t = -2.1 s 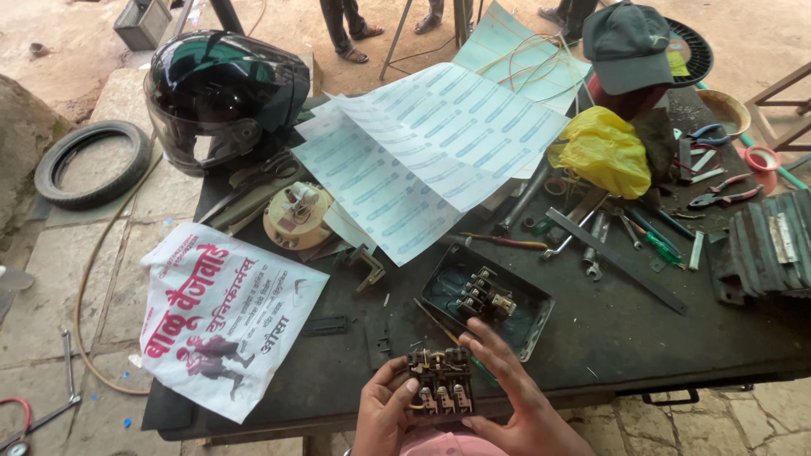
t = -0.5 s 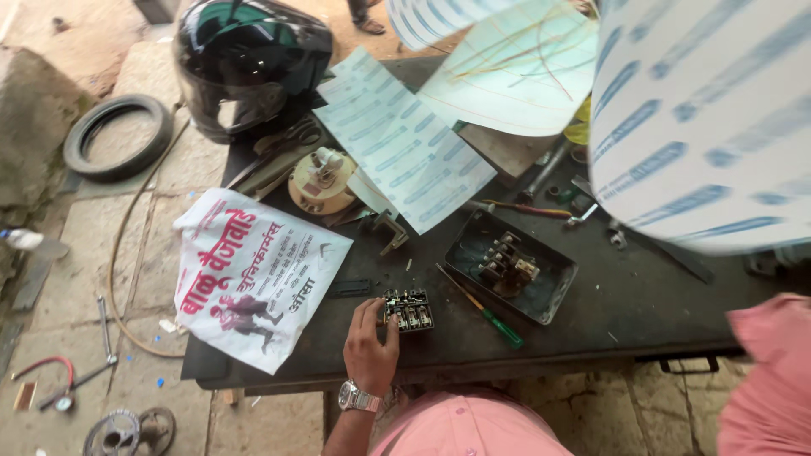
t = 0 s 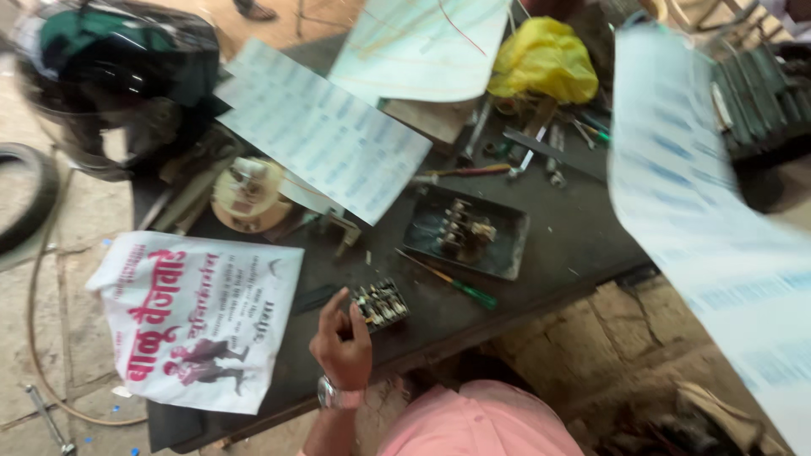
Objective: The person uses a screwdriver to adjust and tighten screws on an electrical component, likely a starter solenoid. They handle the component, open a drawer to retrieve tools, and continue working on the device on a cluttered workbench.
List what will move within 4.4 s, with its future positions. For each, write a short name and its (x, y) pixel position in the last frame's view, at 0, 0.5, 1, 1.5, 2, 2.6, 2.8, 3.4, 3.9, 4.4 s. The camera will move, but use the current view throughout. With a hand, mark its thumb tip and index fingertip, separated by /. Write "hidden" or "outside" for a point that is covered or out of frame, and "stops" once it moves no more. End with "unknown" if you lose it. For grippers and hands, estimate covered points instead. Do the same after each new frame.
white paper sheet with blue print: hidden hidden (705, 393) (604, 363) (563, 380) (539, 390) (533, 384) (502, 378) (484, 390) (479, 379)
left hand: (354, 305)/(344, 291) (484, 307)/(468, 289) (700, 406)/(687, 364) (512, 378)/(512, 369) (555, 402)/(521, 345) (542, 405)/(511, 385) (534, 404)/(505, 381) (493, 404)/(481, 384) (478, 402)/(470, 392) (468, 383)/(463, 381)

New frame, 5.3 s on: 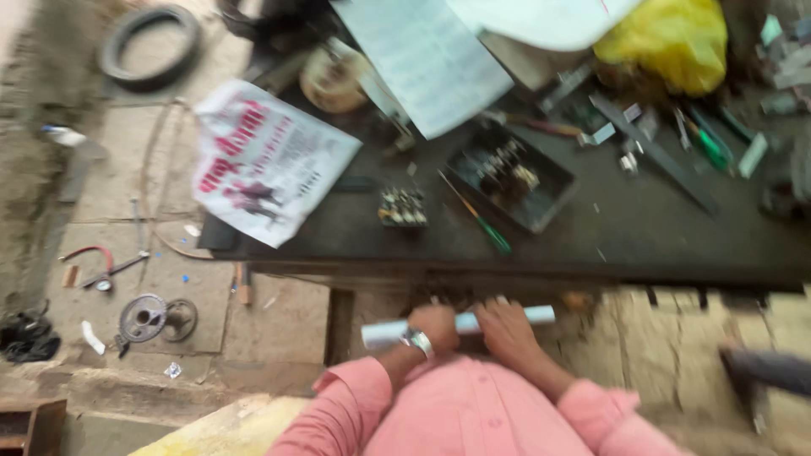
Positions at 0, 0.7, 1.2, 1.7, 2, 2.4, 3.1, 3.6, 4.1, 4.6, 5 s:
white paper sheet with blue print: (463, 324) (464, 331) (472, 347) (467, 345) (466, 349) (461, 349) (460, 345) (459, 345) (458, 334) stops
left hand: (449, 336)/(448, 331) (449, 331)/(448, 330) (456, 349)/(456, 347) (458, 353)/(453, 347) (459, 359)/(455, 341) (459, 359)/(458, 331) (461, 354)/(461, 324) (458, 353)/(454, 332) (445, 331)/(443, 328) (458, 351)/(454, 340) (454, 344)/(451, 338)
right hand: (489, 330)/(486, 324) (490, 340)/(487, 331) (491, 358)/(492, 351) (483, 356)/(483, 346) (474, 359)/(481, 339) (484, 355)/(483, 345) (486, 356)/(485, 349) (484, 362)/(487, 352) (492, 347)/(490, 339) stops

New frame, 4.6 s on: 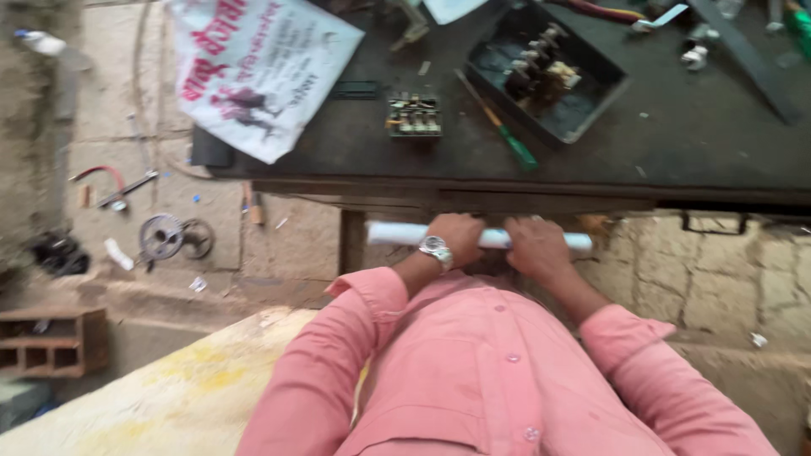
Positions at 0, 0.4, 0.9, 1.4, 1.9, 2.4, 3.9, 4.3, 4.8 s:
white paper sheet with blue print: (484, 238) (482, 234) (478, 235) (471, 238) (465, 240) (466, 237) (453, 228) (461, 238) (454, 224)
left hand: (480, 249)/(476, 237) (476, 242)/(473, 236) (484, 260)/(467, 242) (462, 264)/(453, 258) (461, 254)/(459, 242) (463, 251)/(461, 236) (482, 239)/(484, 233) (487, 244)/(491, 225) (492, 240)/(497, 220)
right hand: (514, 247)/(514, 236) (517, 241)/(516, 235) (514, 228)/(512, 224) (511, 239)/(506, 229) (515, 235)/(509, 227) (519, 238)/(513, 227) (500, 256)/(510, 244) (506, 245)/(509, 233) (500, 256)/(507, 240)

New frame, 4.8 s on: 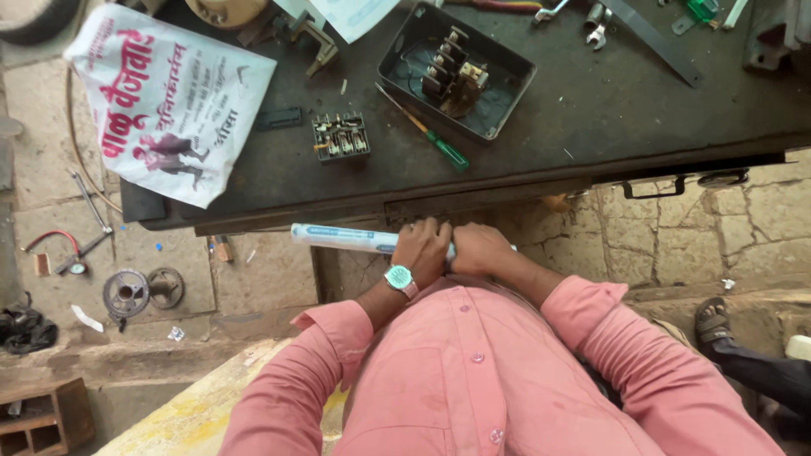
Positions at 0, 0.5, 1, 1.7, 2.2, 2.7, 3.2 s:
white paper sheet with blue print: (403, 243) (405, 260) (399, 253) (392, 257) (379, 244) (375, 240) (376, 253)
right hand: (452, 266)/(457, 249) (453, 259)/(454, 239) (456, 273)/(456, 262) (460, 254)/(457, 243) (456, 256)/(460, 241) (461, 255)/(463, 238) (457, 250)/(450, 208)

